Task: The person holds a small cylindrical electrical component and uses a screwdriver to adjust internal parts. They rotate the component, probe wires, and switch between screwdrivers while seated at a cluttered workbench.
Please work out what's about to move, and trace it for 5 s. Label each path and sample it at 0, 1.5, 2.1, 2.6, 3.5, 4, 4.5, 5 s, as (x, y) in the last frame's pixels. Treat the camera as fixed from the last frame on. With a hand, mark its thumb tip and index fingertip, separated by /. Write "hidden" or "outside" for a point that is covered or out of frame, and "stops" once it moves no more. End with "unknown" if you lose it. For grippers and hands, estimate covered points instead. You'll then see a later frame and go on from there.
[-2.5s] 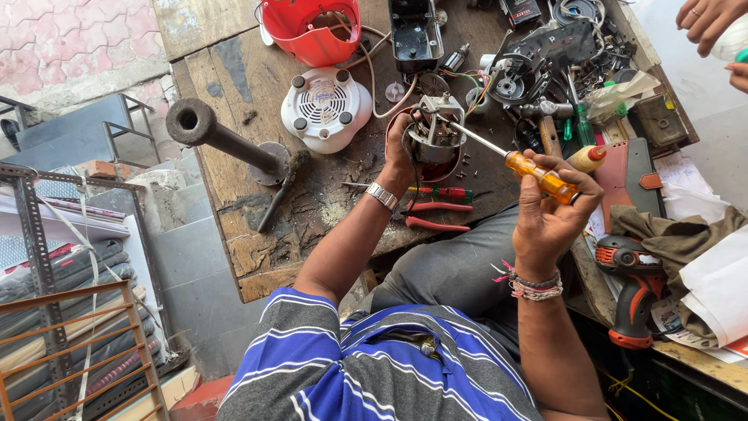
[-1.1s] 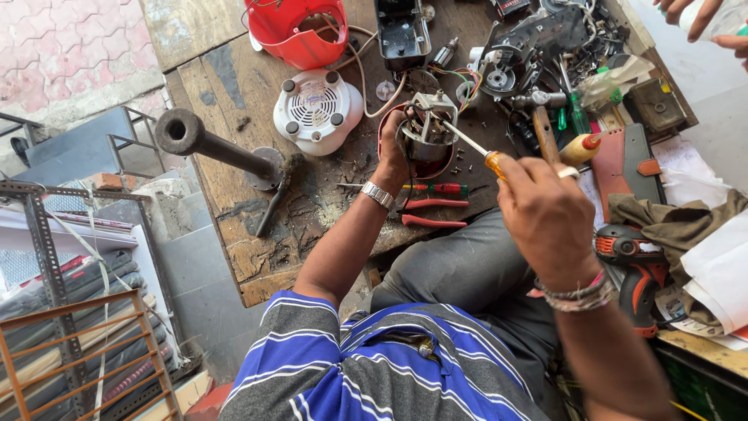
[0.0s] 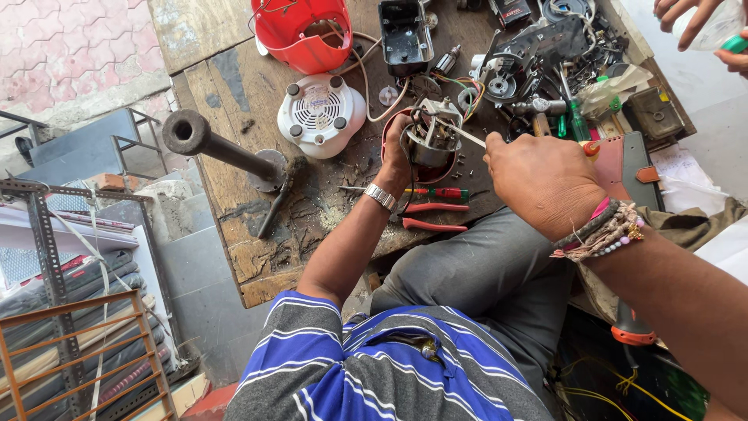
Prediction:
small metal electric motor: (434, 132) (417, 126) (402, 126) (398, 133) (410, 124) (414, 118) (428, 121) (463, 125)
orange-handled screwdriver: (491, 149) (541, 220) (514, 169) (496, 148) (490, 163) (490, 163) (490, 163) hidden
left hand: (411, 112)/(431, 113) (394, 110)/(429, 106) (376, 114)/(407, 104) (366, 122)/(397, 109) (379, 108)/(411, 97) (381, 106)/(412, 97) (396, 115)/(407, 104) (458, 164)/(428, 122)
right hand: (493, 161)/(505, 156) (538, 231)/(550, 219) (499, 178)/(510, 163) (475, 182)/(470, 170) (453, 199)/(455, 188) (455, 196)/(457, 187) (450, 167)/(455, 143) (481, 146)/(459, 127)

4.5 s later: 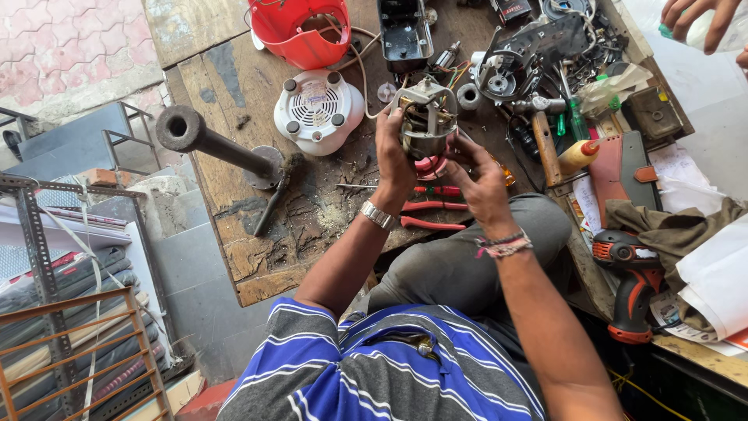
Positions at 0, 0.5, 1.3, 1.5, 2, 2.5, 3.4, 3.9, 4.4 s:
small metal electric motor: (427, 118) (462, 123) (478, 131) (479, 131) (477, 131) (471, 133) (476, 129) (476, 130) (452, 111)
left hand: (394, 112)/(405, 100) (456, 162)/(427, 119) (472, 192)/(456, 152) (472, 191)/(458, 152) (471, 192)/(464, 163) (464, 193)/(460, 176) (384, 119)/(359, 95) (378, 120)/(396, 131) (442, 140)/(434, 105)
right hand: (448, 164)/(453, 141) (480, 144)/(458, 124) (503, 132)/(470, 125) (503, 130)/(467, 125) (503, 130)/(465, 126) (497, 134)/(456, 130) (499, 133)/(460, 120) (501, 136)/(466, 124) (470, 151)/(478, 113)

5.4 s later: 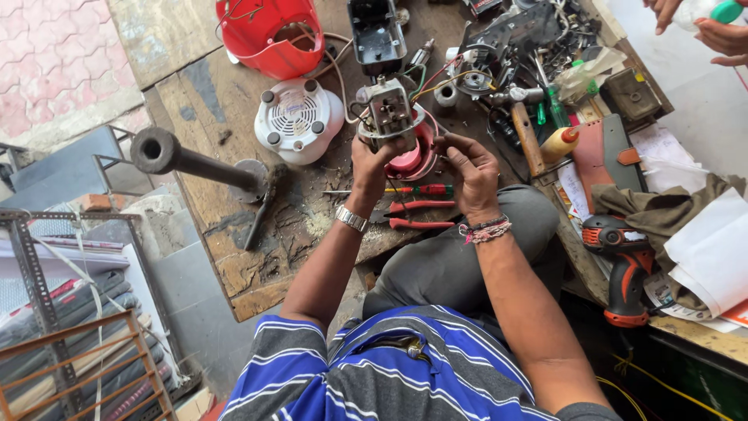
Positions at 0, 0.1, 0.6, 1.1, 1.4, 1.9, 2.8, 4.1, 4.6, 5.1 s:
small metal electric motor: (387, 113) (387, 110) (402, 97) (411, 96) (413, 95) (398, 85) (359, 136) (374, 122) (379, 123) (371, 125)
left hand: (400, 142)/(395, 120) (404, 139)/(393, 115) (422, 122)/(398, 99) (429, 124)/(404, 93) (432, 124)/(407, 93) (407, 112)/(398, 89) (374, 157)/(359, 130) (391, 146)/(375, 125) (397, 145)/(377, 122) (383, 147)/(371, 125)
right hand: (450, 150)/(446, 135) (454, 145)/(450, 136) (430, 164)/(427, 152) (436, 162)/(450, 136) (422, 182)/(477, 141) (444, 151)/(446, 135) (430, 166)/(438, 148) (425, 165)/(428, 153) (433, 155)/(440, 140) (468, 175)/(472, 155)

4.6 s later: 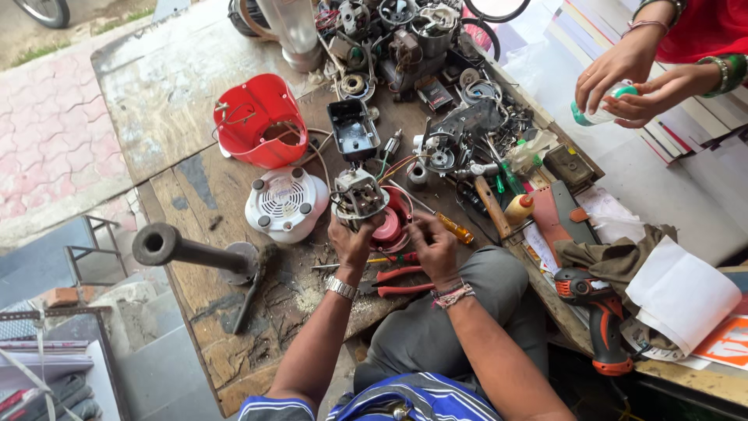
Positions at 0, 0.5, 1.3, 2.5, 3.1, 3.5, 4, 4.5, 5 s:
small metal electric motor: (359, 198) (352, 200) (382, 179) (394, 185) (396, 187) (395, 187) (393, 186) (397, 186) (387, 186)
orange-handled screwdriver: (446, 222) (441, 220) (533, 238) (472, 246) (444, 251) (449, 250) (463, 255) (453, 257) (453, 268)
left hand: (377, 216)/(357, 197) (365, 219)/(351, 200) (395, 207)/(375, 171) (409, 217)/(382, 168) (407, 220)/(386, 174) (406, 218)/(381, 175) (404, 218)/(373, 175) (402, 221)/(374, 175) (396, 211)/(379, 174)
right hand: (411, 223)/(416, 209) (445, 238)/(446, 220) (548, 243)/(575, 236) (496, 254)/(537, 245) (465, 268)/(483, 260) (479, 269)/(471, 257) (467, 266)/(474, 232) (461, 271)/(458, 239) (468, 278)/(464, 245)

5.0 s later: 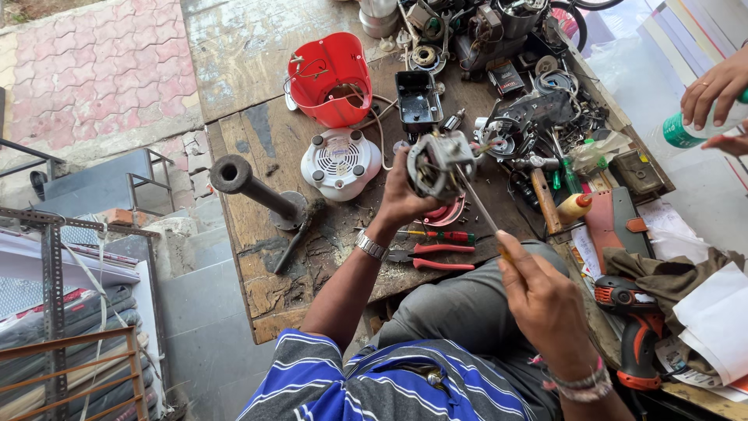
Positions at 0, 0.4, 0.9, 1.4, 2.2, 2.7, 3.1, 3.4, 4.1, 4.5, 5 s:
small metal electric motor: (439, 165) (427, 157) (425, 159) (431, 159) (441, 163) (446, 164) (446, 160) (440, 162) (436, 154) (428, 155) (438, 160)
orange-handled screwdriver: (504, 248) (526, 263) (524, 269) (529, 269) (546, 255) (526, 235) (519, 219) (514, 219) (531, 242) (564, 270) (544, 240)
left hand: (444, 191)/(433, 151) (433, 190)/(421, 151) (425, 187)/(427, 160) (436, 196)/(429, 150) (447, 197)/(432, 151) (446, 199)/(432, 151) (448, 195)/(429, 149) (442, 193)/(427, 153) (440, 189)/(425, 150) (425, 184)/(417, 146) (437, 195)/(429, 149)
right hand: (506, 268)/(508, 234) (520, 280)/(524, 243) (518, 286)/(523, 251) (522, 287)/(529, 252) (537, 276)/(547, 239) (518, 251)/(523, 215) (517, 238)/(521, 203) (510, 239)/(514, 206) (524, 262)/(533, 224) (555, 287)/(572, 254) (538, 254)/(546, 227)

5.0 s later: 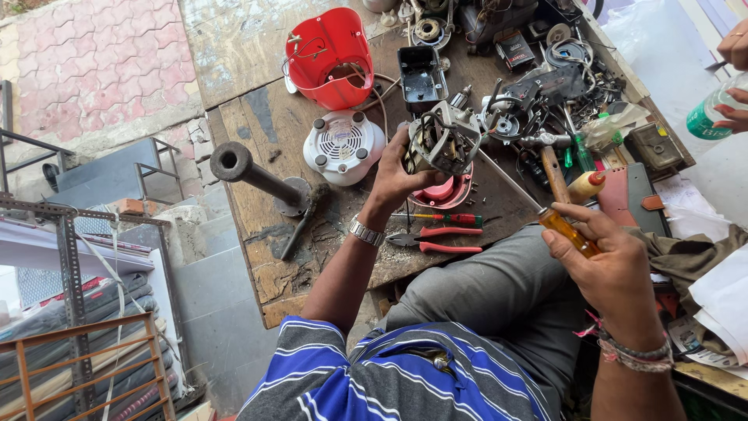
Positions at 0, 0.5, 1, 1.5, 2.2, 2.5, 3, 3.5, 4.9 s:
small metal electric motor: (443, 140) (449, 145) (447, 145) (444, 146) (435, 137) (436, 143) (434, 145) (442, 160) (461, 185)
orange-handled screwdriver: (554, 221) (543, 220) (526, 225) (513, 229) (538, 233) (540, 231) (565, 230) (519, 212) (502, 204)
left hand: (442, 177)/(434, 130) (447, 180)/(438, 133) (446, 180)/(435, 131) (445, 183)/(433, 132) (435, 175)/(428, 128) (433, 178)/(430, 134) (430, 174)/(436, 142) (443, 195)/(429, 143) (454, 220)/(451, 159)
right hand: (547, 236)/(556, 207) (536, 235)/(545, 207) (518, 238)/(531, 204) (503, 242)/(516, 211) (532, 247)/(542, 216) (533, 246)/(544, 214) (555, 240)/(571, 218) (513, 220)/(524, 201) (464, 225)/(468, 167)

